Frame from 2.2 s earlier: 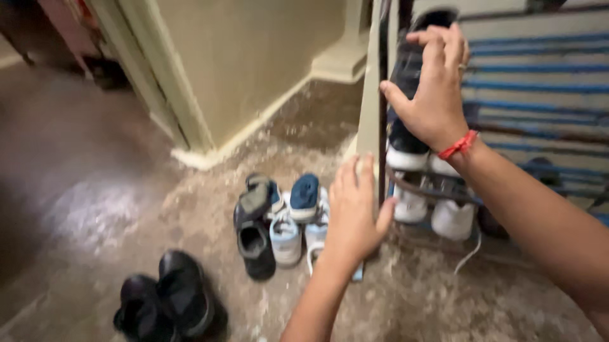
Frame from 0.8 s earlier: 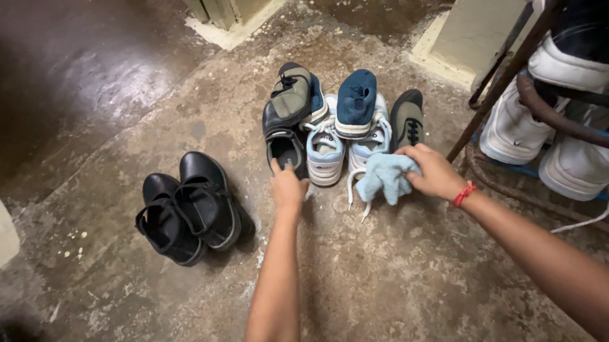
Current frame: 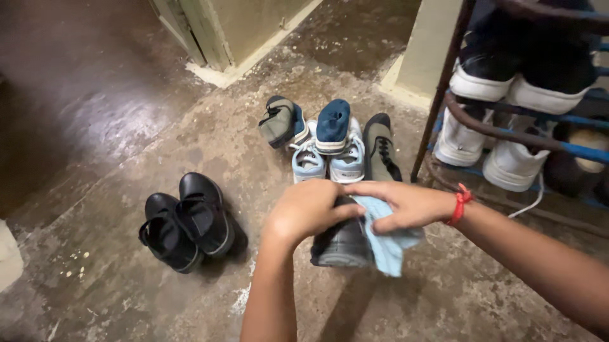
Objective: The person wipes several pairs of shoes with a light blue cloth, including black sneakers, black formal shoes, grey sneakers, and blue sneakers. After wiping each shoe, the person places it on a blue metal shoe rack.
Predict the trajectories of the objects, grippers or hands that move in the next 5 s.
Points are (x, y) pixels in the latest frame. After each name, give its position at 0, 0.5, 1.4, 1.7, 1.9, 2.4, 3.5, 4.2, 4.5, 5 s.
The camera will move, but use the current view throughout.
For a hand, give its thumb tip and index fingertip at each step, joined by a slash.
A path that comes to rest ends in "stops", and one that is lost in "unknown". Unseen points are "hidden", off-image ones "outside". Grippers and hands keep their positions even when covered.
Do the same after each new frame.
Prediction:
light blue cloth: (386, 237) (459, 275) hidden hidden hidden hidden hidden hidden hidden hidden
black leather shoe with strap and grey lining: (341, 237) (383, 229) (361, 178) (415, 209) (432, 205) (439, 213) (450, 221) (420, 210) (432, 228) (411, 224)
left hand: (362, 213)/(347, 201) (329, 170)/(338, 193) (361, 189)/(361, 162) (408, 187)/(403, 158) (427, 204)/(420, 173) (433, 218)/(428, 187) (444, 219)/(438, 196) (375, 189)/(410, 178) (377, 200)/(423, 188) (366, 200)/(429, 182)
right hand: (376, 228)/(343, 190) (413, 225)/(397, 199) (527, 154)/(532, 112) (386, 177)/(383, 139) (421, 97)/(425, 58) (452, 83)/(450, 57) (460, 106)/(461, 85) (451, 188)/(442, 172) (486, 84)/(490, 47) (433, 128)/(428, 107)

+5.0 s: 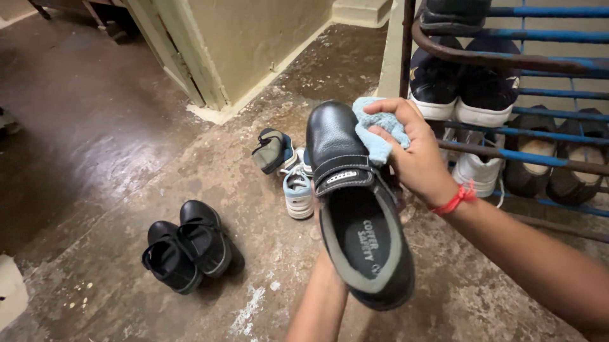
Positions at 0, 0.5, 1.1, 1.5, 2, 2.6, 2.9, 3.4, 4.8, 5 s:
light blue cloth: (379, 128) (376, 231) (340, 176) (359, 214) (384, 226) (416, 120) (399, 158) (370, 184) (395, 126) (420, 109)
black leather shoe with strap and grey lining: (356, 199) (308, 188) (334, 178) (327, 162) (330, 180) (383, 203) (383, 208) (385, 212) (392, 211) (391, 200)
left hand: (329, 190)/(378, 176) (270, 170)/(311, 150) (327, 178)/(335, 167) (327, 167)/(354, 178) (296, 173)/(332, 154) (342, 176)/(385, 175) (362, 192)/(387, 192) (390, 212)/(383, 186) (394, 209)/(391, 200) (390, 204)/(394, 187)
right hand: (373, 134)/(368, 120) (378, 247)/(369, 233) (341, 185)/(325, 165) (365, 223)/(352, 205) (382, 239)/(379, 225) (406, 125)/(414, 109) (396, 155)/(399, 134) (381, 197)/(363, 187) (397, 134)/(396, 117) (415, 120)/(409, 102)

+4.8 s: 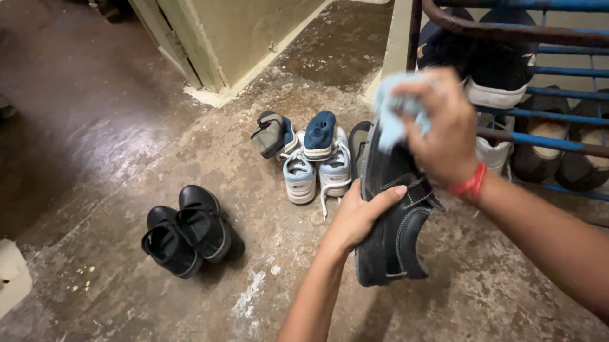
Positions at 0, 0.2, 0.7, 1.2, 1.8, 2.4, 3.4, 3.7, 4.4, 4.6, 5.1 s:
light blue cloth: (400, 106) (427, 89) (369, 219) (369, 219) (369, 219) (369, 219) (369, 219) (369, 219) (356, 218) (355, 208) (354, 191)
black leather shoe with strap and grey lining: (394, 195) (393, 184) (332, 145) (454, 61) outside outside hidden hidden hidden hidden hidden
grey-green sneaker with black laces: (359, 141) (359, 141) (359, 141) (359, 141) (359, 141) (359, 141) (359, 141) (359, 141) (359, 141) (359, 141) (351, 152)
left hand: (397, 193)/(394, 184) (392, 188)/(397, 170) (285, 123)/(328, 103) (379, 32)/(454, 37) (529, 78)/outside (484, 122)/(501, 68) (359, 163)/(345, 135) (342, 180)/(329, 155) (331, 189)/(318, 167) (330, 189)/(318, 169) (336, 183)/(318, 167)
right hand: (402, 114)/(401, 95) (421, 100)/(415, 80) (429, 143)/(403, 97) (461, 212)/(545, 134) outside outside (420, 108)/(440, 76) (354, 193)/(353, 155) (361, 198)/(354, 191) (368, 195)/(360, 185) (367, 189)/(369, 171)

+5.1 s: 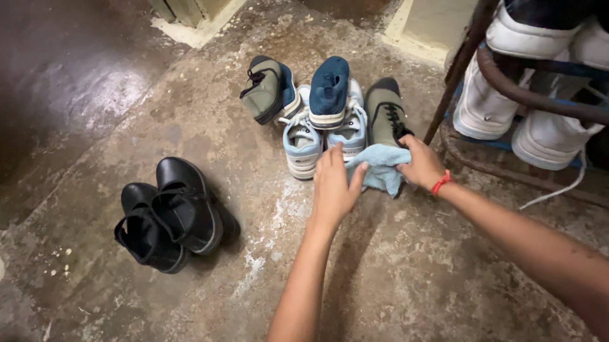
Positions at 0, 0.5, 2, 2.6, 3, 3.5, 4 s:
light blue cloth: (380, 166) (387, 243) (536, 56) outside (514, 171) (403, 276) (402, 307)
grey-green sneaker with black laces: (387, 122) (368, 162) (500, 246) (541, 241) (507, 223) (455, 185) (433, 187)
left hand: (364, 166)/(337, 142) (325, 155)/(365, 157) (437, 183)/(473, 170) (460, 193)/(495, 186) (405, 179)/(472, 163) (374, 192)/(417, 173) (366, 182)/(441, 203)
right hand: (397, 165)/(401, 142) (425, 236)/(407, 206) (555, 135)/(584, 56) outside (567, 232)/(545, 189) (486, 324)/(429, 314) (464, 329)/(455, 324)

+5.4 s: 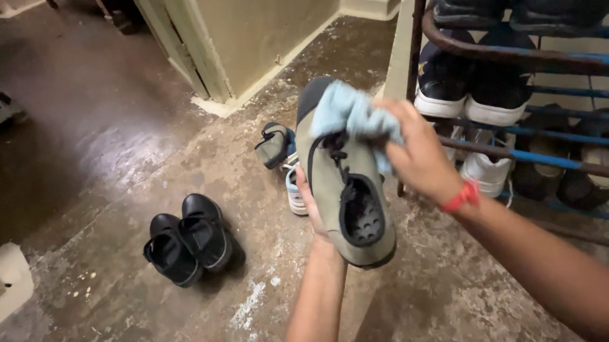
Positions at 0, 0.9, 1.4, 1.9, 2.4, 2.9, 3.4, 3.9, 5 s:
light blue cloth: (354, 119) (352, 159) (372, 201) (384, 167) (391, 108) (391, 109) (357, 144) (365, 177) (372, 221)
grey-green sneaker with black laces: (343, 173) (381, 181) (353, 171) (379, 183) (398, 198) (402, 203) (391, 199) (370, 179) (310, 175)
left hand: (297, 167)/(333, 142) (342, 179)/(365, 171) (316, 179)/(361, 169) (343, 178)/(373, 173) (361, 180)/(390, 180) (365, 181)/(397, 184) (347, 185)/(380, 182) (332, 172)/(366, 164) (274, 177)/(310, 151)
right hand: (386, 145)/(365, 110) (375, 166)/(347, 140) (395, 237)/(368, 214) (398, 206)/(380, 174) (408, 137)/(390, 97) (407, 128)/(392, 92) (392, 161)/(367, 137) (406, 194)/(374, 171) (378, 253)/(362, 233)

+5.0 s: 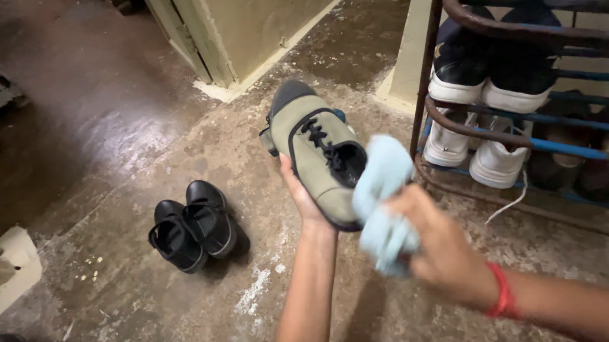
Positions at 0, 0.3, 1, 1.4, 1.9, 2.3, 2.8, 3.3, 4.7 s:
light blue cloth: (384, 204) (360, 150) (390, 114) (385, 187) (399, 98) (399, 125) (400, 171) (400, 171) (357, 190)
grey-green sneaker with black laces: (319, 155) (372, 154) (403, 169) (373, 153) (366, 173) (382, 166) (579, 151) outside hidden
left hand: (282, 156)/(319, 130) (349, 162)/(364, 148) (366, 157)/(392, 154) (341, 157)/(370, 153) (332, 153)/(362, 150) (344, 144)/(382, 140) (521, 109)/(559, 126) (606, 183)/(580, 126) (342, 179)/(319, 150)
right hand: (390, 236)/(374, 216) (388, 166)/(366, 144) (421, 124)/(400, 96) (405, 212)/(384, 181) (416, 120)/(421, 85) (429, 190)/(417, 141) (570, 252)/(605, 197) outside (361, 199)/(362, 162)

